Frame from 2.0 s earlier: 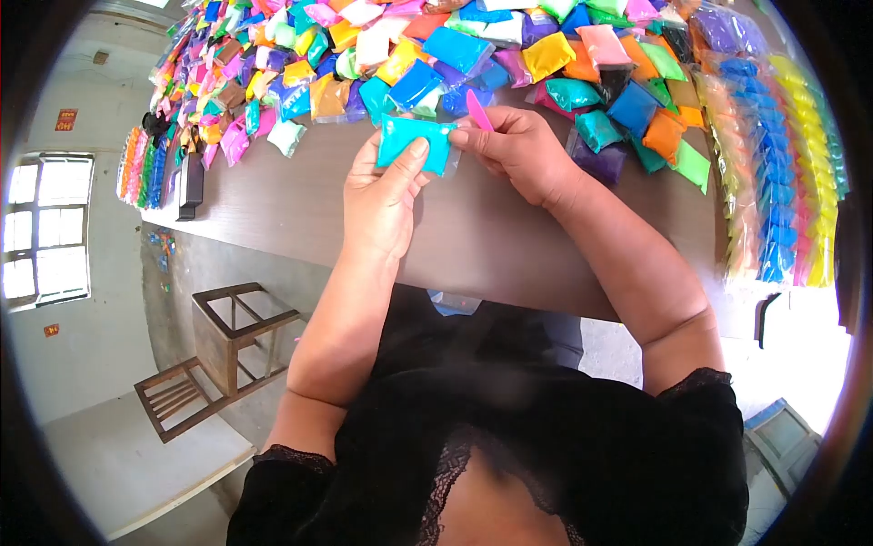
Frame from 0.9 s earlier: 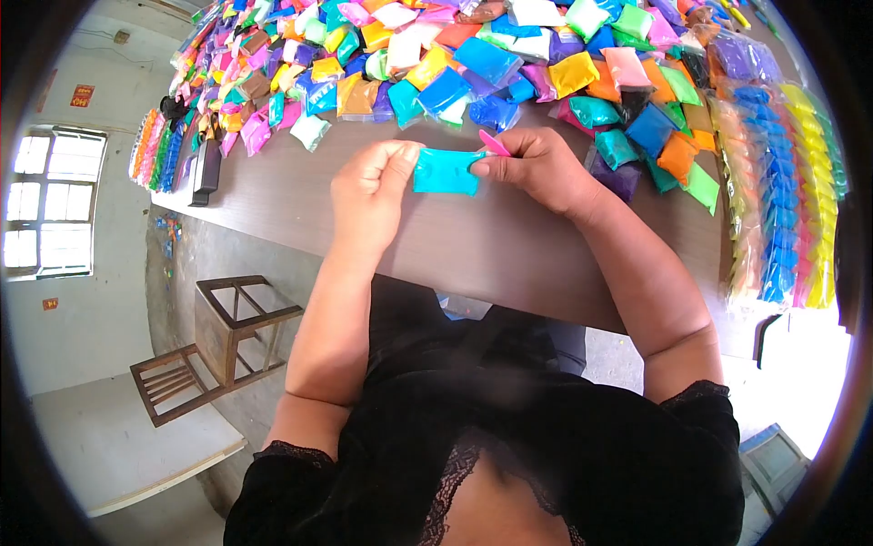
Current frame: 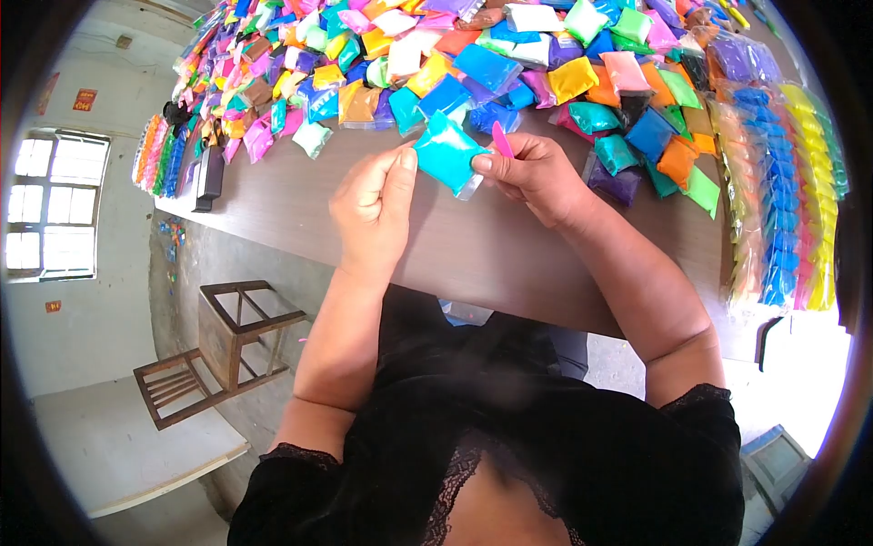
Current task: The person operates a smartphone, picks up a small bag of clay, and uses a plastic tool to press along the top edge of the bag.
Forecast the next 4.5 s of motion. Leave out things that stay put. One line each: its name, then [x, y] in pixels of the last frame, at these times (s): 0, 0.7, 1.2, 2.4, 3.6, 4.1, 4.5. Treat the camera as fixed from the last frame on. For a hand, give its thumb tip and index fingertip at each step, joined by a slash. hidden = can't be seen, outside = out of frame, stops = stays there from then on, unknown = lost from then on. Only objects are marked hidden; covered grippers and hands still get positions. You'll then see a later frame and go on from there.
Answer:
teal clay bag: [449, 154] [450, 160] [443, 165] [452, 194] [457, 207] [459, 203] [465, 203]
pink plastic tool: [502, 141] [502, 143] [493, 152] [514, 122] [465, 189] [483, 154] [468, 189]
left hand: [406, 157]/[408, 146] [417, 174]/[407, 147] [393, 136]/[433, 117] [467, 217]/[444, 147] [466, 233]/[470, 205] [459, 222]/[452, 189] [468, 240]/[471, 215]
right hand: [474, 160]/[481, 170] [482, 163]/[491, 184] [467, 173]/[478, 185] [495, 127]/[481, 138] [488, 185]/[491, 182] [502, 159]/[504, 155] [486, 192]/[484, 183]

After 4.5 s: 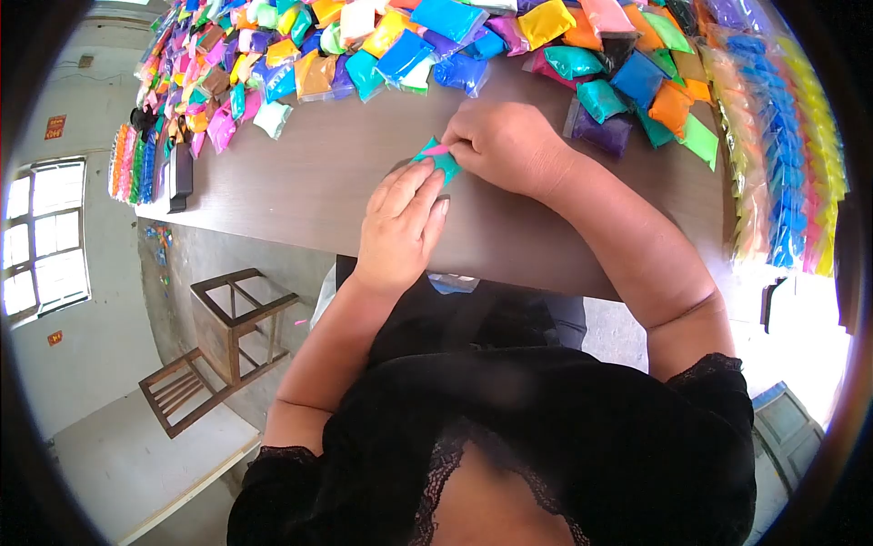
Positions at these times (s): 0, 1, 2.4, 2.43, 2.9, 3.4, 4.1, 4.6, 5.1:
teal clay bag: [435, 165] [420, 145] [425, 139] [425, 140] [428, 146] [427, 140] [423, 143] [425, 132] [424, 133]
pink plastic tool: [438, 150] [449, 100] [460, 96] [460, 96] [459, 100] [464, 95] [459, 102] [468, 85] [465, 93]
left hand: [442, 205]/[442, 178] [451, 185]/[414, 126] [412, 131]/[424, 112] [414, 131]/[424, 113] [415, 134]/[421, 119] [416, 133]/[429, 127] [417, 132]/[423, 124] [414, 124]/[434, 124] [427, 141]/[427, 123]
right hand: [458, 150]/[455, 142] [471, 105]/[473, 98] [443, 130]/[441, 125] [443, 131]/[442, 125] [445, 137]/[444, 133] [444, 133]/[442, 129] [442, 133]/[438, 131] [445, 122]/[440, 126] [446, 129]/[440, 119]

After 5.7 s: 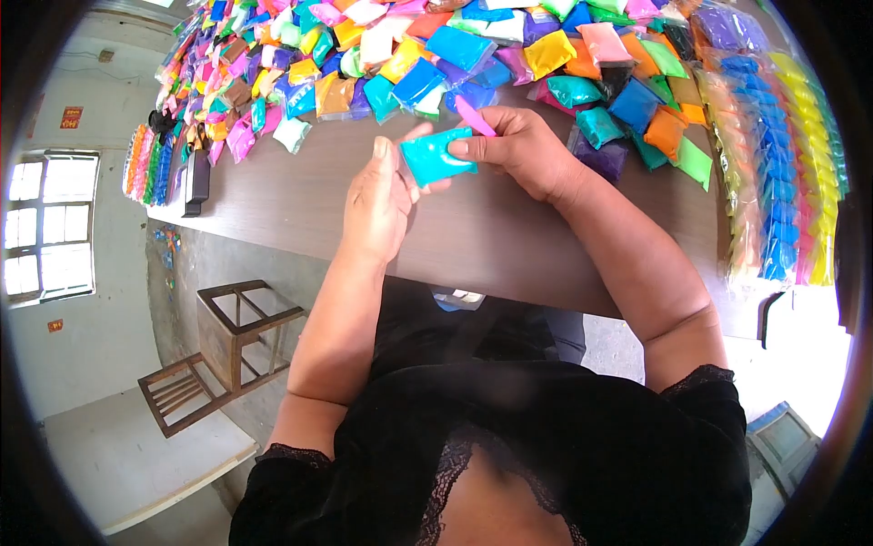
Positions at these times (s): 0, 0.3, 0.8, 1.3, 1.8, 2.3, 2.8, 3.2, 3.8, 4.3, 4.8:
teal clay bag: [438, 157] [426, 162] [408, 160] [433, 167] [428, 166] [414, 159] [407, 148] [389, 155] [406, 167] [299, 175] [299, 175]
pink plastic tool: [475, 117] [461, 133] [472, 117] [462, 120] [465, 115] [456, 134] [455, 129] [483, 99] [489, 99] [483, 107] [470, 115]
teal clay bag: [381, 98] [381, 98] [381, 98] [381, 98] [381, 98] [381, 98] [381, 98] [381, 98] [381, 98] [381, 98] [403, 143]
left hand: [417, 151]/[428, 134] [429, 167]/[413, 131] [422, 152]/[428, 135] [447, 173]/[444, 162] [418, 156]/[427, 142] [395, 145]/[412, 117] [354, 139]/[401, 104] [411, 161]/[383, 114] [438, 195]/[410, 138] [369, 118]/[347, 87] [412, 144]/[385, 112]
right hand: [453, 151]/[451, 146] [450, 164]/[445, 155] [447, 150]/[446, 137] [448, 150]/[443, 144] [451, 141]/[450, 142] [442, 161]/[442, 161] [441, 163]/[445, 163] [457, 119]/[471, 139] [465, 115]/[476, 132] [460, 122]/[470, 135] [452, 134]/[452, 119]

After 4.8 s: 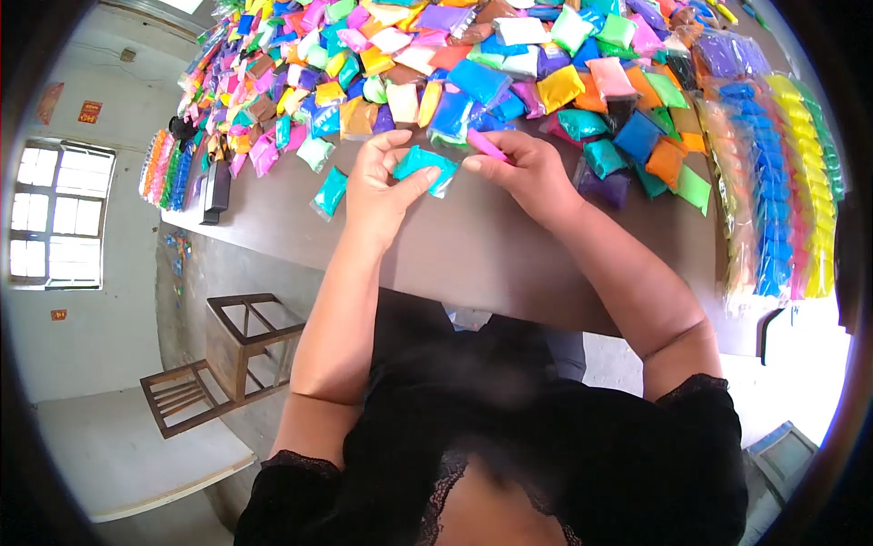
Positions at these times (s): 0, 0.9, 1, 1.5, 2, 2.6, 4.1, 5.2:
pink plastic tool: [487, 146] [478, 156] [480, 152] [471, 164] [477, 155] [490, 143] [482, 156] [487, 141]
teal clay bag: [426, 169] [444, 181] [440, 177] [433, 174] [427, 168] [458, 176] [453, 189] [457, 171]
left hand: [433, 171]/[409, 140] [417, 162]/[441, 144] [403, 159]/[440, 140] [402, 157]/[439, 137] [428, 163]/[438, 137] [463, 196]/[457, 174] [433, 174]/[447, 174] [464, 183]/[465, 162]
right hand: [470, 163]/[470, 149] [465, 182]/[458, 170] [464, 180]/[457, 168] [456, 187]/[465, 197] [464, 173]/[457, 174] [473, 176]/[470, 166] [468, 181]/[470, 178] [473, 172]/[474, 163]

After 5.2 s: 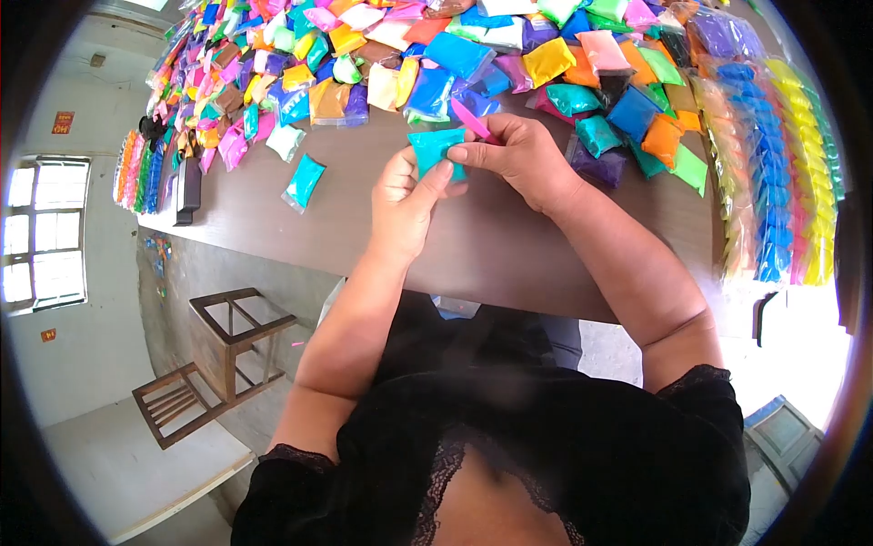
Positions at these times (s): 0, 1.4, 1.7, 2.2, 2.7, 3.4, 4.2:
pink plastic tool: [471, 119] [459, 139] [469, 121] [464, 126] [451, 148] [478, 118] [468, 115]
teal clay bag: [438, 153] [420, 156] [422, 131] [425, 133] [416, 150] [441, 175] [454, 197]
left hand: [447, 167]/[447, 142] [427, 158]/[434, 147] [439, 161]/[449, 153] [440, 161]/[450, 163] [410, 143]/[422, 116] [446, 162]/[447, 134] [467, 199]/[471, 182]
right hand: [456, 153]/[456, 144] [449, 166]/[452, 162] [452, 150]/[452, 152] [456, 153]/[460, 154] [445, 164]/[446, 167] [460, 141]/[459, 147] [455, 144]/[454, 157]

